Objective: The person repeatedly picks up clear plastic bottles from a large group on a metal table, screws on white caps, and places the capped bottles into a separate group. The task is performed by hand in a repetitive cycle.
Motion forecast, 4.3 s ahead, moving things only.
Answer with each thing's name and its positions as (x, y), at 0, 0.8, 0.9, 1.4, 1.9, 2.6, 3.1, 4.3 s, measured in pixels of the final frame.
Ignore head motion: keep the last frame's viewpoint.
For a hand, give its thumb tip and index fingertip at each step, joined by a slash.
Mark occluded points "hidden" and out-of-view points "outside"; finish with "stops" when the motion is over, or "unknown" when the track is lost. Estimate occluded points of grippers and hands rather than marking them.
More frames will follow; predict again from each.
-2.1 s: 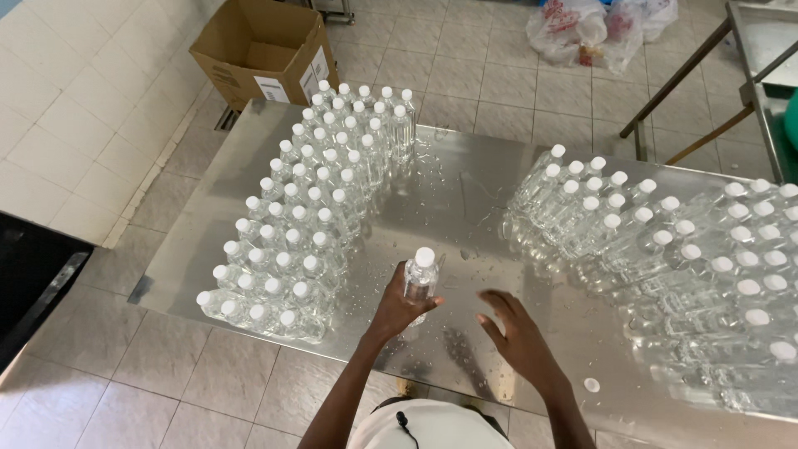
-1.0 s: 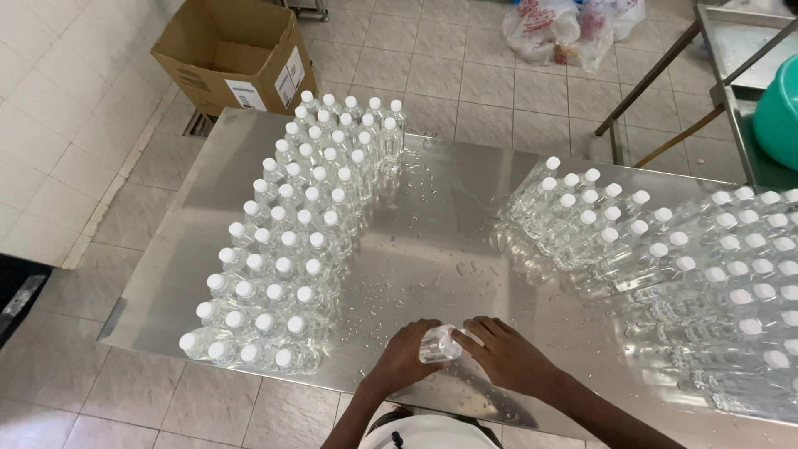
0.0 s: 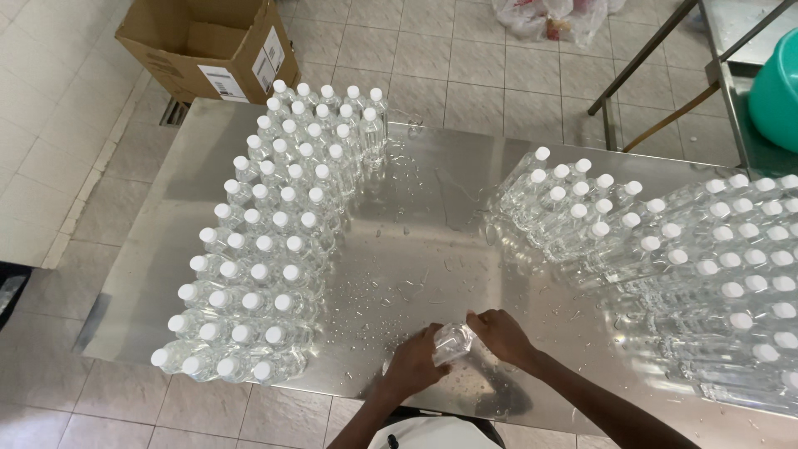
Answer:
clear plastic bottle with white cap: (450, 343) (421, 332) (419, 320) (401, 252) (367, 172) (370, 161) stops
clear plastic bottle with white cap: (520, 197) (520, 197) (520, 197) (520, 197) (520, 197) (520, 197) (495, 226) (455, 216)
left hand: (451, 376)/(445, 337) (437, 348)/(431, 312) (422, 323)/(435, 300) (421, 271)/(387, 234) (403, 335)/(390, 314) (405, 359)/(395, 336) (468, 310)/(439, 271) (476, 249)/(457, 233)
right hand: (469, 320)/(493, 342) (462, 309)/(477, 323) (461, 305)/(481, 317) (401, 246)/(406, 236) (354, 153)/(364, 145) (458, 174)/(451, 162) (501, 223)/(508, 213) (615, 375)/(599, 357)

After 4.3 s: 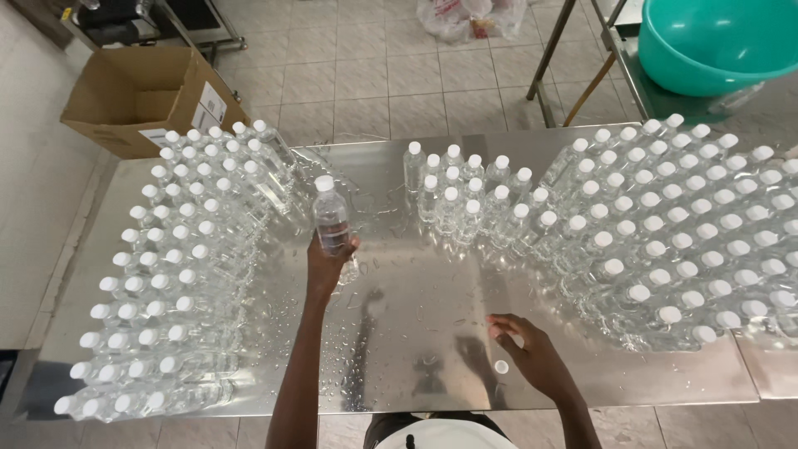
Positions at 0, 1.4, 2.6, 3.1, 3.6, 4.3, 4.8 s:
clear plastic bottle with white cap: (332, 221) (305, 374) (344, 352) (339, 352) (327, 384) (385, 393) (425, 364)
left hand: (358, 247)/(344, 236) (336, 407)/(326, 362) (342, 388)/(343, 351) (330, 395)/(334, 357) (330, 418)/(333, 392) unknown
right hand: (498, 340)/(489, 327) (332, 361)/(309, 372) (364, 332)/(364, 325) (354, 332)/(353, 332) (343, 366)/(342, 357) (406, 382)/(397, 372) (443, 332)/(440, 347)

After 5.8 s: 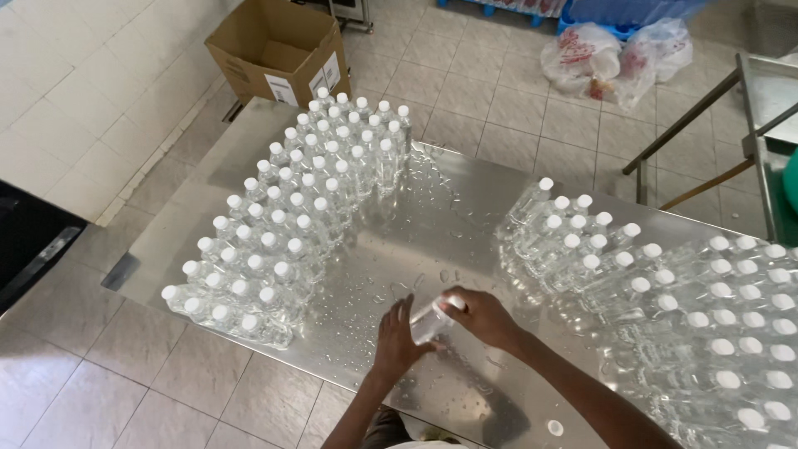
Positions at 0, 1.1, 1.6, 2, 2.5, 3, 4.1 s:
clear plastic bottle with white cap: (430, 322) (380, 186) stops
clear plastic bottle with white cap: (567, 276) (567, 276) (567, 276) (567, 276) (565, 278) (491, 341) (403, 330)
left hand: (442, 352)/(414, 302) (364, 333)/(364, 313) (410, 211)/(392, 187) (405, 261)/(390, 240) (388, 397)/(394, 380) (474, 379)/(451, 332) (412, 348)/(409, 343)
right hand: (442, 313)/(442, 305) (427, 304)/(424, 296) (551, 448)/(542, 440) (575, 399)/(572, 387) (546, 278)/(581, 260) (496, 339)/(523, 297) (471, 372)/(470, 362)

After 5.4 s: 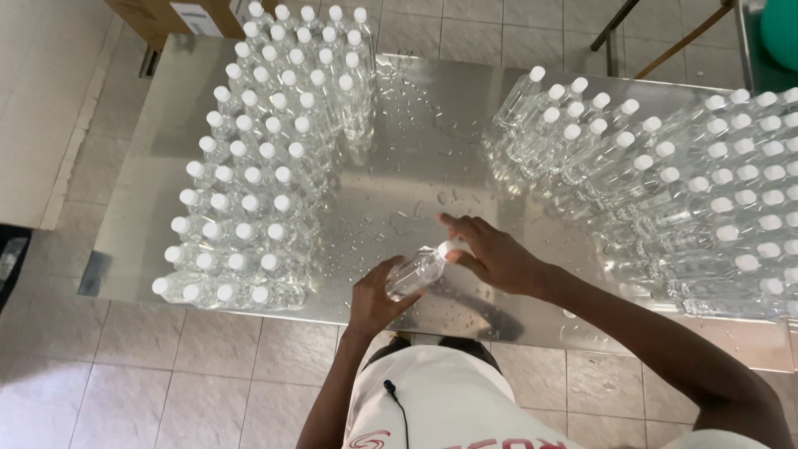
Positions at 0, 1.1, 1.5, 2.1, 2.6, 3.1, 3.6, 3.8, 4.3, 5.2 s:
clear plastic bottle with white cap: (416, 272) (427, 284) (416, 339) (436, 287) (421, 259) (358, 165) (340, 138) stops
left hand: (424, 301)/(404, 266) (431, 318)/(412, 283) (419, 369)/(434, 346) (429, 311)/(417, 280) (424, 283)/(406, 251) (351, 315)/(340, 294) (370, 323)/(365, 302) (378, 292)/(375, 269) (341, 138)/(335, 143) (407, 380)/(395, 364)
right hand: (454, 261)/(438, 237) (454, 255)/(440, 264) (460, 335)/(445, 315) (462, 270)/(463, 283) (440, 249)/(434, 243) (346, 157)/(348, 145) (363, 161)/(358, 138) (445, 241)/(438, 234) (647, 421)/(647, 412) (534, 158)/(558, 122)

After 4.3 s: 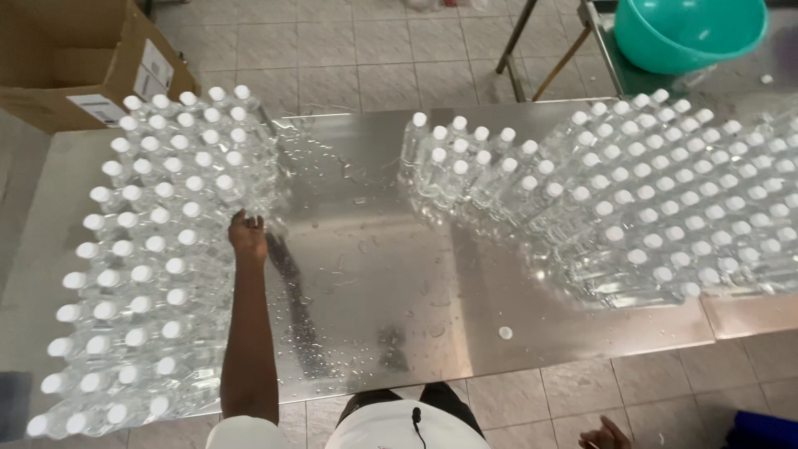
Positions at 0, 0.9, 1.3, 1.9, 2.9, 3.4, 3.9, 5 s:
clear plastic bottle with white cap: (453, 188) (453, 188) (441, 231) (362, 317) (321, 314) (311, 314) (315, 310) (324, 315)
left hand: (244, 204)/(238, 211) (358, 439)/(346, 423) (343, 421)/(334, 412) (383, 314)/(373, 304) (340, 317)/(327, 304) (336, 329)/(319, 308) (335, 309)/(325, 303) (348, 347)/(333, 316)
right hand: (600, 420)/(598, 411) (436, 190)/(449, 153) (437, 231)/(446, 199) (364, 300)/(372, 260) (466, 385)/(420, 346) (395, 339)/(393, 322) (398, 335)/(394, 317) (351, 312)/(328, 296)

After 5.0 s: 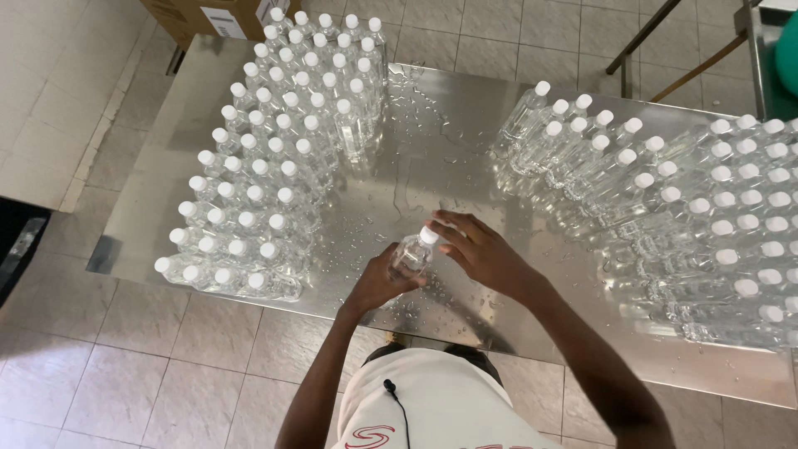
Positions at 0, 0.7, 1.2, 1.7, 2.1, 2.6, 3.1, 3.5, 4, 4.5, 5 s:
clear plastic bottle with white cap: (413, 254) (415, 273) (417, 282) (417, 284) (389, 334) (402, 245) (343, 166) (345, 157) stops
clear plastic bottle with white cap: (522, 114) (522, 114) (522, 114) (522, 114) (522, 114) (522, 114) (522, 114) (522, 114) (527, 116) (471, 156) (476, 274)
left hand: (428, 290)/(417, 260) (427, 305)/(414, 264) (425, 314)/(416, 276) (424, 322)/(409, 288) (393, 347)/(424, 345) (407, 262)/(403, 230) (370, 250)/(348, 227) (364, 284)/(362, 268) (364, 291)/(355, 275) (426, 290)/(408, 270) (504, 291)/(484, 276)
right hand: (443, 258)/(426, 236) (441, 272)/(424, 247) (441, 274)/(428, 259) (427, 267)/(421, 268) (418, 314)/(405, 302) (419, 226)/(424, 242) (329, 155)/(335, 146) (353, 167)/(353, 136) (520, 100)/(538, 84) (480, 153)/(486, 139) (482, 243)/(479, 216)

